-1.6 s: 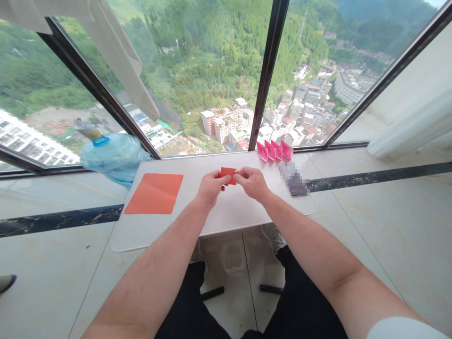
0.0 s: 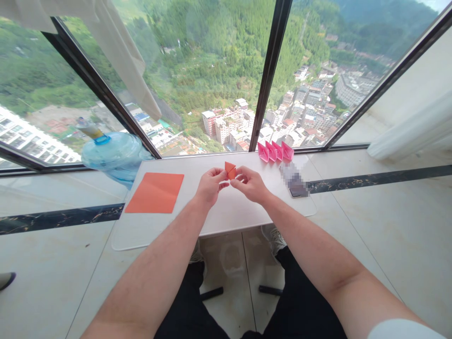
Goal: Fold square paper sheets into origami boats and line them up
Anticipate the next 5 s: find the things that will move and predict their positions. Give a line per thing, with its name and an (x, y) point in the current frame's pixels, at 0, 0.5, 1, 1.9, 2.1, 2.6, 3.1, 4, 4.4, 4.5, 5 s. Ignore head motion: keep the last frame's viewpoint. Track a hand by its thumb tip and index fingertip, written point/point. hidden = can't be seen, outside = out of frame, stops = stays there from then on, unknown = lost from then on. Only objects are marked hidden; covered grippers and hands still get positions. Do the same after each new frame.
orange origami boat: (230, 170) (233, 177) (231, 177) (229, 180) (230, 181) (232, 178) (233, 178) (233, 177) (233, 184) stops
left hand: (231, 170)/(226, 174) (237, 175)/(231, 178) (233, 177)/(231, 174) (231, 179)/(226, 174) (232, 180)/(227, 174) (238, 179)/(232, 173) (238, 181)/(230, 176) (234, 177)/(230, 175) (230, 181)/(229, 183) (230, 181)/(230, 183) (230, 184)/(234, 179)

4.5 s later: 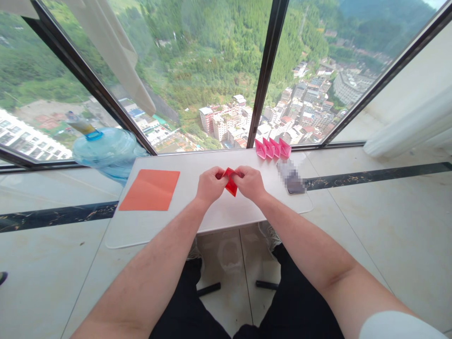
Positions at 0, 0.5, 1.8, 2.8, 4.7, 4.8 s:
left hand: (227, 178)/(227, 180) (226, 181)/(230, 176) (229, 179)/(236, 180) (231, 181)/(237, 175) unknown
right hand: (233, 174)/(236, 181) (234, 174)/(235, 183) (235, 175)/(236, 183) (233, 176)/(234, 180) (235, 183)/(236, 186) (235, 183)/(235, 185)

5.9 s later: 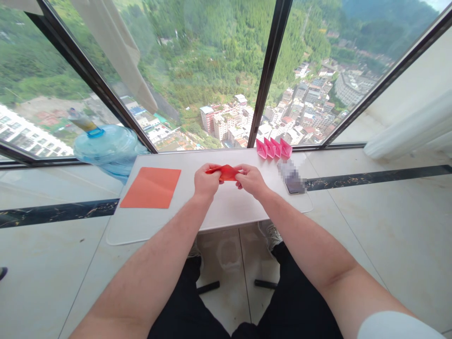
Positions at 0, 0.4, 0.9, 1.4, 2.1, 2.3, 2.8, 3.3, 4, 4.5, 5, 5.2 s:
left hand: (222, 172)/(222, 168) (222, 170)/(221, 166) (222, 172)/(222, 165) (227, 170)/(219, 168) (229, 176)/(227, 173) (228, 175)/(227, 174) (228, 174)/(227, 174) (231, 174)/(229, 175) (228, 172)/(227, 174) (224, 171)/(223, 171) (224, 174)/(224, 174) (228, 175)/(227, 176)

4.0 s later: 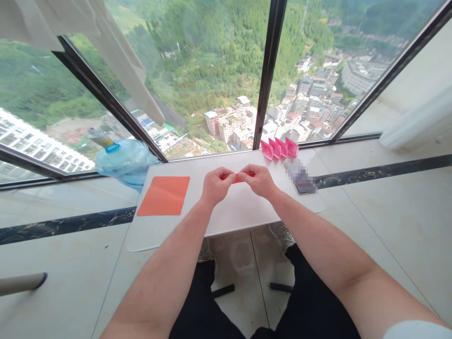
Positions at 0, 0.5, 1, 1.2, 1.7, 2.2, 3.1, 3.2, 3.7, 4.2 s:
left hand: (235, 176)/(234, 178) (230, 175)/(230, 175) (231, 178)/(231, 178) (235, 179)/(234, 180) (231, 178)/(232, 179) (235, 182)/(236, 184) (226, 180)/(228, 178) (225, 179)/(227, 177) (223, 178)/(224, 176) (224, 167)/(220, 161)

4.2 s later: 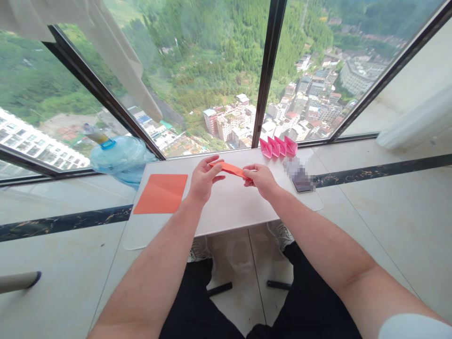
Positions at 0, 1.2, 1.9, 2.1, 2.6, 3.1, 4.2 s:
orange origami boat: (234, 170) (229, 179) (232, 182) (232, 182) (231, 181) (234, 171) (227, 170)
left hand: (222, 165)/(219, 159) (225, 175)/(227, 172) (225, 168)/(227, 167) (224, 169)/(227, 168) (225, 171)/(226, 171) (241, 183)/(237, 172) (233, 182)/(234, 178)
right hand: (242, 172)/(244, 172) (236, 185)/(235, 184) (235, 185)/(235, 188) (234, 186)/(235, 188) (235, 186)/(235, 188) (239, 177)/(238, 177) (233, 184)/(232, 182)

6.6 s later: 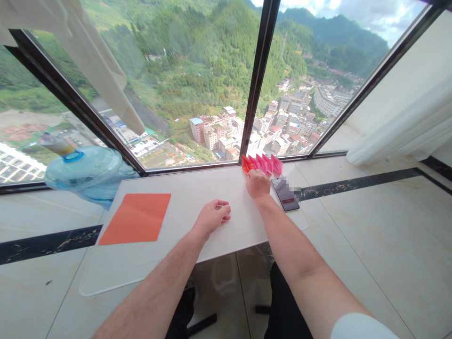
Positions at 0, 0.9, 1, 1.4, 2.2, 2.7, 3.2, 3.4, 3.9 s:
orange square paper sheet: (137, 218) (137, 218) (137, 218) (137, 218) (146, 219) (143, 220) (140, 211) (161, 208) (220, 208)
left hand: (232, 208)/(230, 206) (228, 208)/(228, 206) (222, 205)/(222, 205) (151, 204)/(143, 200) (149, 216)/(126, 210) (149, 216)/(125, 209) (120, 208)/(124, 207) (144, 202)/(143, 203) (201, 201)/(197, 203)
right hand: (251, 175)/(250, 176) (245, 176)/(246, 176) (242, 176)/(242, 179) (212, 210)/(212, 214) (194, 231)/(189, 224) (171, 244)/(161, 234) (175, 225)/(175, 216) (191, 204)/(195, 200) (235, 201)/(239, 201)

